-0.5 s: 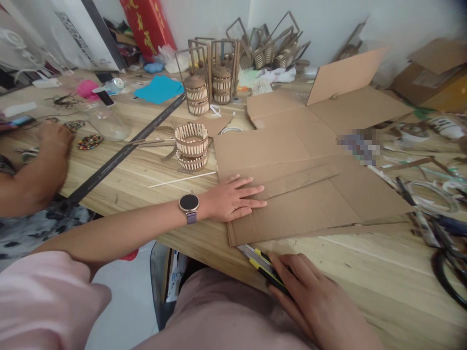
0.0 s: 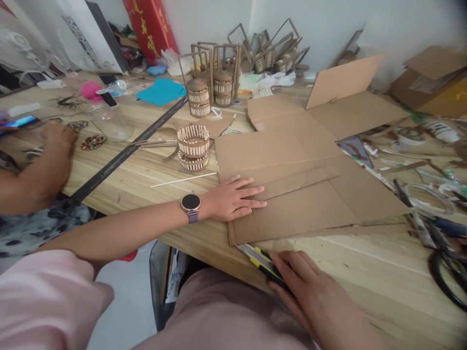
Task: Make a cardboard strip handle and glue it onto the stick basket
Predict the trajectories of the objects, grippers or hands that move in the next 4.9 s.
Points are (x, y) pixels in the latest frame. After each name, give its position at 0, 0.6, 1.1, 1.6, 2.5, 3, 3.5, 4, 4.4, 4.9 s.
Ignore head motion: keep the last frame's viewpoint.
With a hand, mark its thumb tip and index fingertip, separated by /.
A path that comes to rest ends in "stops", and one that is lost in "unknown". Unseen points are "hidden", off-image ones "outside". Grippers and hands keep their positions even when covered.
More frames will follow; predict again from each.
yellow and black utility knife: (268, 271) (268, 267) (275, 277) (355, 266) stops
large flat cardboard sheet: (302, 183) (302, 183) (302, 183) (302, 183) (316, 162) (396, 99) (323, 75) (313, 75) stops
long narrow cardboard strip: (332, 232) (332, 232) (332, 232) (332, 232) (332, 232) (332, 232) (332, 232) (332, 232) (322, 210) (308, 203)
right hand: (273, 280)/(267, 256) (275, 273)/(265, 254) (285, 285)/(267, 262) unknown

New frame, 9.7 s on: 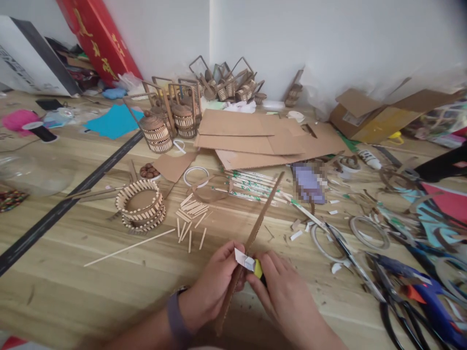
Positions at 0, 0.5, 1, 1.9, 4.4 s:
yellow and black utility knife: (260, 271) (263, 280) (273, 285) (280, 286) (314, 299)
long narrow cardboard strip: (251, 241) (252, 246) (253, 252) (256, 253) hidden
small round stick basket: (139, 200) (139, 200) (139, 200) (139, 200) (238, 219)
right hand: (249, 272)/(255, 272) (251, 281)/(257, 280) (260, 285)/(265, 280) (265, 284)/(271, 278) unknown

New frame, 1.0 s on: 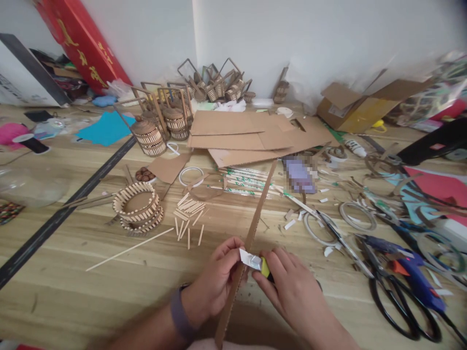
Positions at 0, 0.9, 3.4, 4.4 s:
yellow and black utility knife: (267, 269) (274, 269) (305, 278) (305, 278)
long narrow cardboard strip: (249, 242) (251, 242) hidden (264, 245)
small round stick basket: (136, 203) (136, 203) (232, 212) (238, 213)
left hand: (251, 251)/(242, 254) (254, 253)/(248, 259) (225, 224)/(228, 226) (238, 220)/(239, 223)

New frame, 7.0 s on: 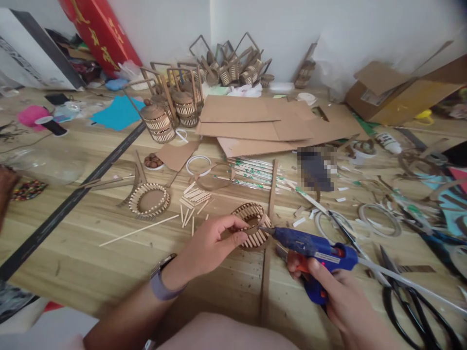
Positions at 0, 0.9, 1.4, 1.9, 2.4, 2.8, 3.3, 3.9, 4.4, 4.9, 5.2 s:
small round stick basket: (251, 225) (248, 222) (252, 230) (256, 231) (256, 233) (254, 234) (254, 234) (257, 230) (261, 233) (264, 241) (264, 242)
blue hot glue gun: (317, 253) (339, 252) (316, 256) (315, 257) (315, 262) (315, 263) (314, 263) (346, 290) (338, 285) (333, 287) (334, 289)
left hand: (247, 234)/(250, 235) (249, 238)/(254, 237) (266, 249)/(270, 252) (264, 252)/(270, 255) (263, 252)/(270, 255) (265, 252)/(270, 255) (264, 253)/(272, 256) (256, 246)/(261, 243) (258, 250)/(266, 246) (262, 250)/(266, 246) (263, 251)/(267, 248)
right hand: (305, 255)/(296, 266) (299, 252)/(300, 250) (275, 252)/(281, 247) (275, 250)/(278, 249) (278, 250)/(276, 253) (275, 249)/(279, 244) (275, 251)/(279, 251) (325, 289)/(308, 292) (320, 286)/(306, 296) (313, 287)/(302, 299) (312, 288)/(303, 302)

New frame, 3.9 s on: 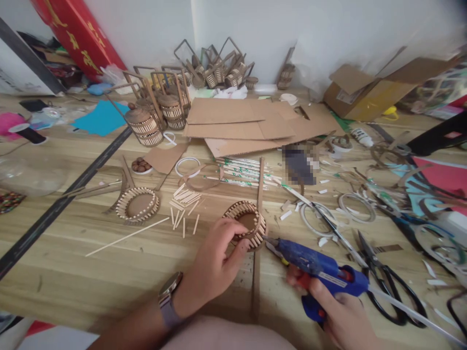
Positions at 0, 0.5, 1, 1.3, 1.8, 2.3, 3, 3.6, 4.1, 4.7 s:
small round stick basket: (244, 225) (248, 227) (252, 234) (251, 235) (250, 236) (249, 237) (251, 240) (242, 239) (238, 232) (233, 229)
blue hot glue gun: (321, 270) (314, 267) (310, 269) (312, 271) (312, 272) (313, 273) (318, 282) (367, 185) (372, 197) (380, 218)
left hand: (243, 240)/(249, 237) (246, 244)/(252, 239) (250, 244)/(254, 239) (250, 244)/(254, 241) (250, 244)/(254, 241) (249, 243)/(253, 241) (249, 243)/(253, 245) (239, 241)/(242, 248) stops
right hand: (307, 273)/(294, 279) (302, 271)/(292, 283) (296, 273)/(289, 286) (295, 273)/(290, 288) (295, 274)/(299, 299) (292, 275)/(294, 291) (298, 286)/(296, 296) (347, 182)/(335, 180) unknown

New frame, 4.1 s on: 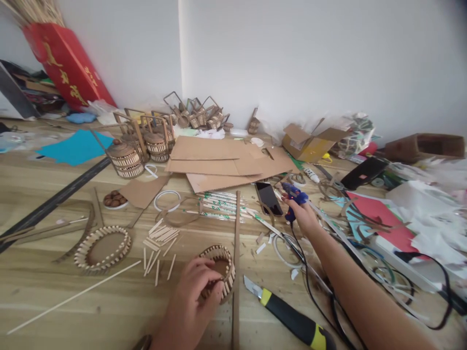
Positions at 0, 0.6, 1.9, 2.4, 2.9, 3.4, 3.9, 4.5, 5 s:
small round stick basket: (215, 271) (210, 268) (220, 255) (219, 255) (209, 252) (207, 251) (208, 253) (205, 257) (205, 257)
blue hot glue gun: (317, 229) (322, 248) (271, 289) (278, 298) (268, 310) (264, 315) (262, 319) stops
left hand: (217, 279)/(222, 286) (215, 277)/(219, 286) (208, 276)/(221, 273) (217, 275)/(216, 275) (220, 262)/(216, 257) (218, 263)/(210, 264) (219, 265)/(212, 266) (216, 267)/(206, 274) (216, 268)/(207, 274)

